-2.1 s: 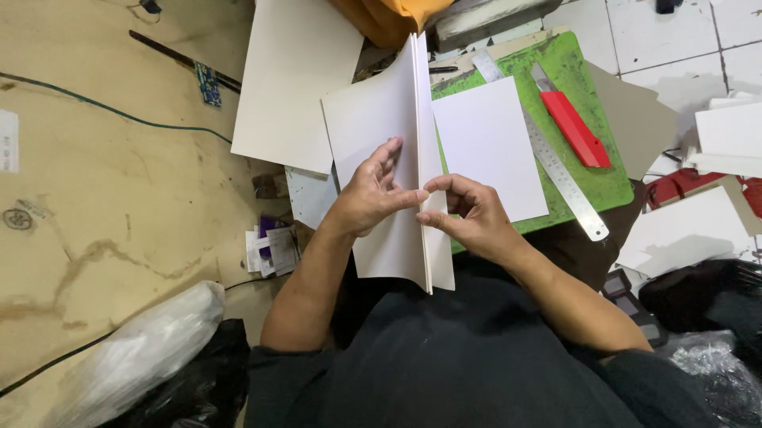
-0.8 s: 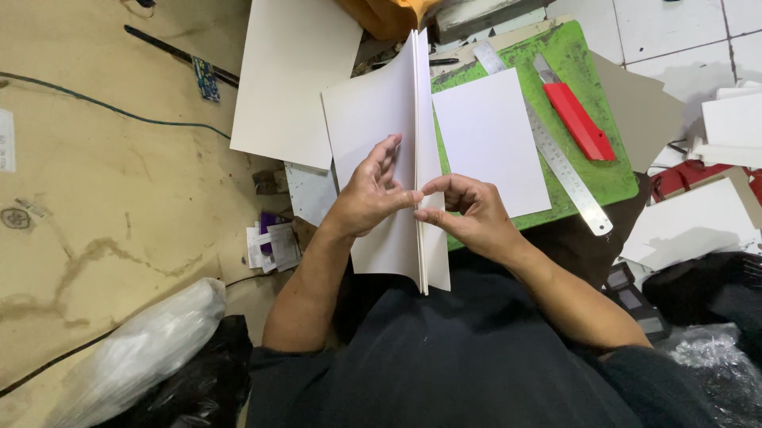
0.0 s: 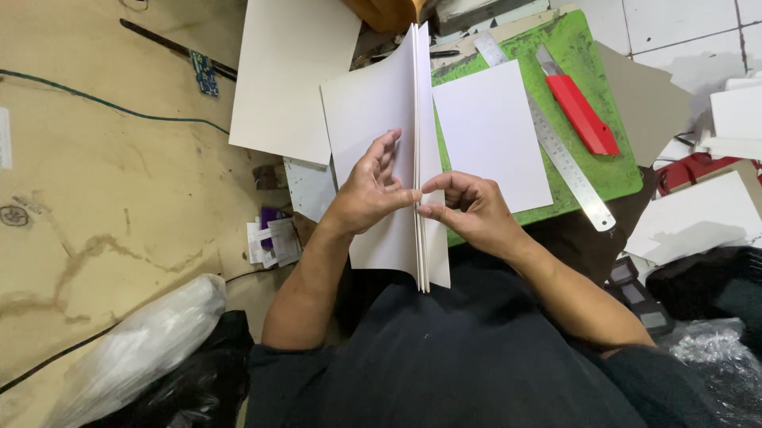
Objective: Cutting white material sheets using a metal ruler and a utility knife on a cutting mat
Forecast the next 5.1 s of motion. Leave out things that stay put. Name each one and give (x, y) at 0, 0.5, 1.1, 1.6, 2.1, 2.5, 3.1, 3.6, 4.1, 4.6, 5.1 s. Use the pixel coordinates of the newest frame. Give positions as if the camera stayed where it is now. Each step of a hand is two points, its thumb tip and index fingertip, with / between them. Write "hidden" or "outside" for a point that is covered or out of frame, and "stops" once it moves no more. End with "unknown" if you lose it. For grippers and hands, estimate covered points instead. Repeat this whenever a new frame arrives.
left hand: (422, 199)/(398, 128) (421, 202)/(399, 131) (424, 202)/(400, 132) (428, 198)/(401, 127) (422, 203)/(400, 128) (420, 204)/(398, 129) (417, 201)/(402, 127) (428, 191)/(397, 116) (424, 194)/(395, 117) (419, 196)/(394, 120) (404, 199)/(402, 113)
right hand: (422, 211)/(423, 190) (425, 210)/(423, 190) (440, 203)/(436, 181) (447, 203)/(429, 179) (430, 219)/(428, 183) (429, 218)/(425, 182) (437, 218)/(434, 176) (434, 213)/(430, 182) (430, 214)/(425, 184) (435, 213)/(425, 187) (447, 209)/(437, 184)

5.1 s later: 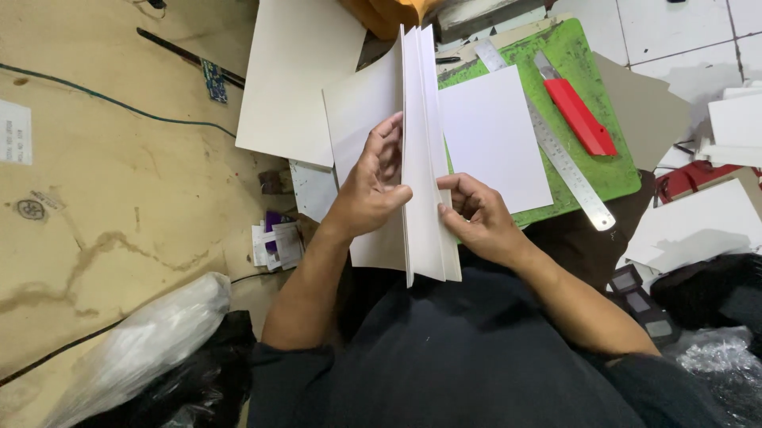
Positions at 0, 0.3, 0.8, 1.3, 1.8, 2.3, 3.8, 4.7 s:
stack of large white sheets: (411, 147) (410, 140) (410, 140) (408, 140) (406, 141) (405, 154) (400, 186) (383, 191)
small white sheet: (494, 141) (494, 141) (494, 141) (494, 141) (494, 141) (494, 141) (494, 139) (518, 112)
left hand: (406, 197)/(404, 113) (426, 185)/(428, 158) (426, 185)/(416, 160) (425, 186)/(416, 158) (420, 184)/(414, 160) (387, 189)/(394, 129) (352, 169)/(346, 162) (324, 172)/(330, 174)
right hand: (448, 209)/(438, 184) (448, 205)/(439, 180) (459, 203)/(439, 171) (440, 212)/(436, 189) (440, 208)/(433, 182) (447, 178)/(453, 142) (496, 182)/(550, 139) (579, 127)/(587, 114)

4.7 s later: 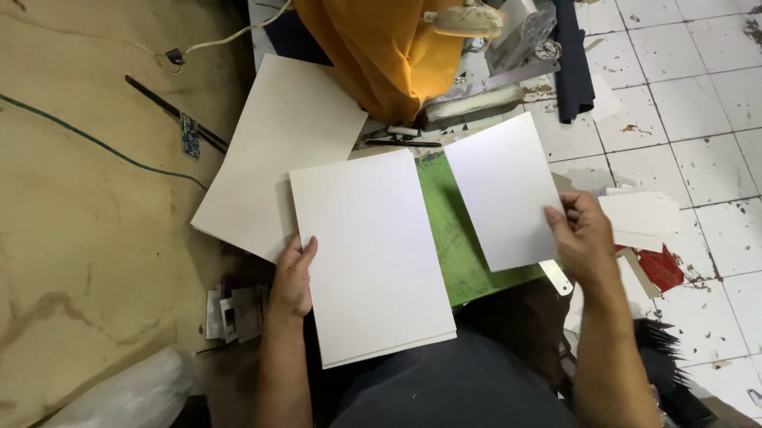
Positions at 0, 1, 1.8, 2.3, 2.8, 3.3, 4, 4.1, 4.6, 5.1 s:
stack of large white sheets: (370, 256) (374, 229) (351, 219) (370, 169) (380, 213) (382, 223) (426, 222) (426, 215) (436, 218) (442, 224)
small white sheet: (505, 193) (395, 268) (377, 253) (393, 217) (395, 241) (397, 240) (414, 241) (414, 241) (389, 272) (387, 245)
left hand: (313, 235)/(317, 237) (339, 249)/(318, 220) (315, 245)/(289, 211) (326, 239)/(280, 192) (333, 269)/(305, 249) (341, 253)/(327, 252) (349, 257)/(344, 243) (351, 256)/(348, 243) (362, 227)/(371, 211) (389, 193)/(393, 188)
right hand: (547, 208)/(551, 199) (450, 321)/(452, 307) (421, 233)/(420, 201) (444, 206)/(456, 180) (451, 226)/(449, 197) (453, 231)/(447, 230) (481, 237)/(473, 232) (481, 237)/(474, 236) (427, 319)/(431, 334) (433, 309)/(421, 317)

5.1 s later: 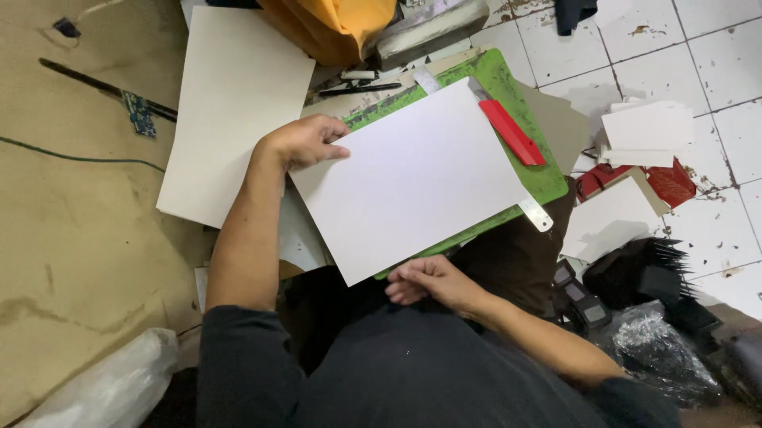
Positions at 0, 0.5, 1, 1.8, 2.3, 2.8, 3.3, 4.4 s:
stack of large white sheets: (407, 178) (404, 176) (412, 176) (426, 166) stops
small white sheet: (351, 208) (349, 206) (356, 205) (366, 194) (364, 192) (368, 191) hidden hidden
metal ruler: (532, 209) (532, 209) (418, 81) (457, 139) (442, 135) (447, 132) (448, 129) (383, 152)
red utility knife: (508, 126) (501, 110) (543, 206) (525, 231) (518, 224) (520, 220) (518, 218) (432, 252)
left hand: (347, 152)/(352, 146) (341, 153)/(348, 147) (349, 151)/(356, 147) (367, 141)/(366, 138) (364, 139)/(347, 130) (368, 148)/(354, 101) (396, 205)/(386, 149) (396, 209)/(371, 132)
right hand: (399, 270)/(388, 279) (500, 130)/(516, 109) (522, 219)/(550, 206) (505, 232)/(521, 214) (506, 227)/(518, 209) (509, 223)/(523, 204) (505, 223)/(515, 202) (435, 264)/(436, 227)

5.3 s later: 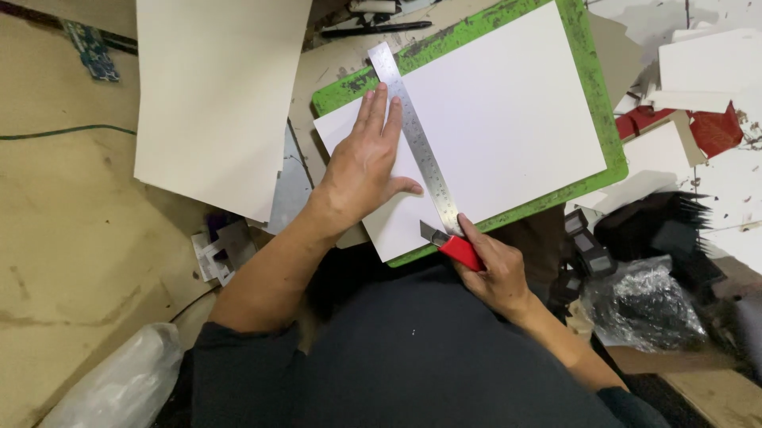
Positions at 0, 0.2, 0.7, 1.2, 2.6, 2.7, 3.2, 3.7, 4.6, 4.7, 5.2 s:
metal ruler: (418, 145) (417, 144) (418, 144) (417, 145) (419, 146) (419, 146) (418, 146) (428, 162) stops
red utility knife: (458, 250) (458, 254) (460, 253) (462, 252) (467, 261) (467, 261) (467, 258) (503, 236) outside outside (536, 8)
left hand: (418, 198)/(397, 102) (422, 193)/(395, 98) (422, 193)/(396, 98) (421, 193)/(395, 99) (421, 194)/(394, 97) (420, 193)/(395, 97) (422, 193)/(395, 97) (442, 197)/(397, 108) stops
right hand: (454, 254)/(459, 217) (460, 257)/(463, 223) (462, 257)/(467, 224) (457, 257)/(467, 222) (465, 267)/(473, 229) (462, 264)/(470, 227) (461, 263)/(469, 229) (491, 243)/(496, 212) (501, 6)/outside outside outside

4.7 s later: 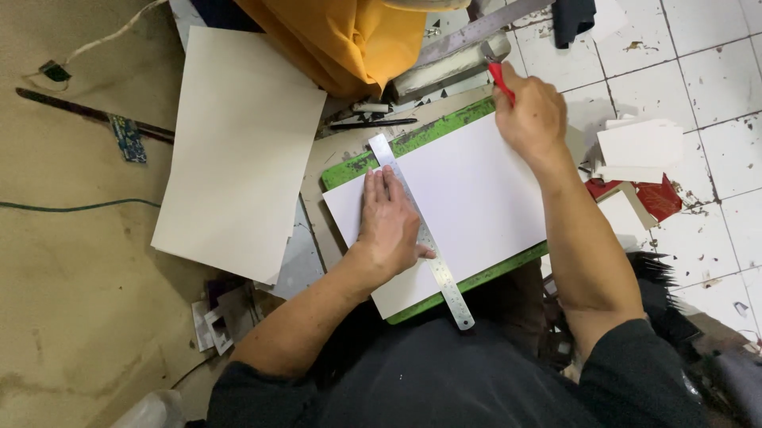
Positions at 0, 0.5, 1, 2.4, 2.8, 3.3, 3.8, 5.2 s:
red utility knife: (501, 81) (495, 116) (531, 105) (427, 217) (475, 316) (431, 202) (409, 182) (405, 178)
right hand: (496, 90)/(504, 67) (491, 100)/(477, 98) (537, 77)/(519, 86) (426, 256)/(431, 210) (497, 370)/(483, 319) (447, 232)/(435, 192) (426, 218)/(411, 178) (424, 216)/(409, 177)

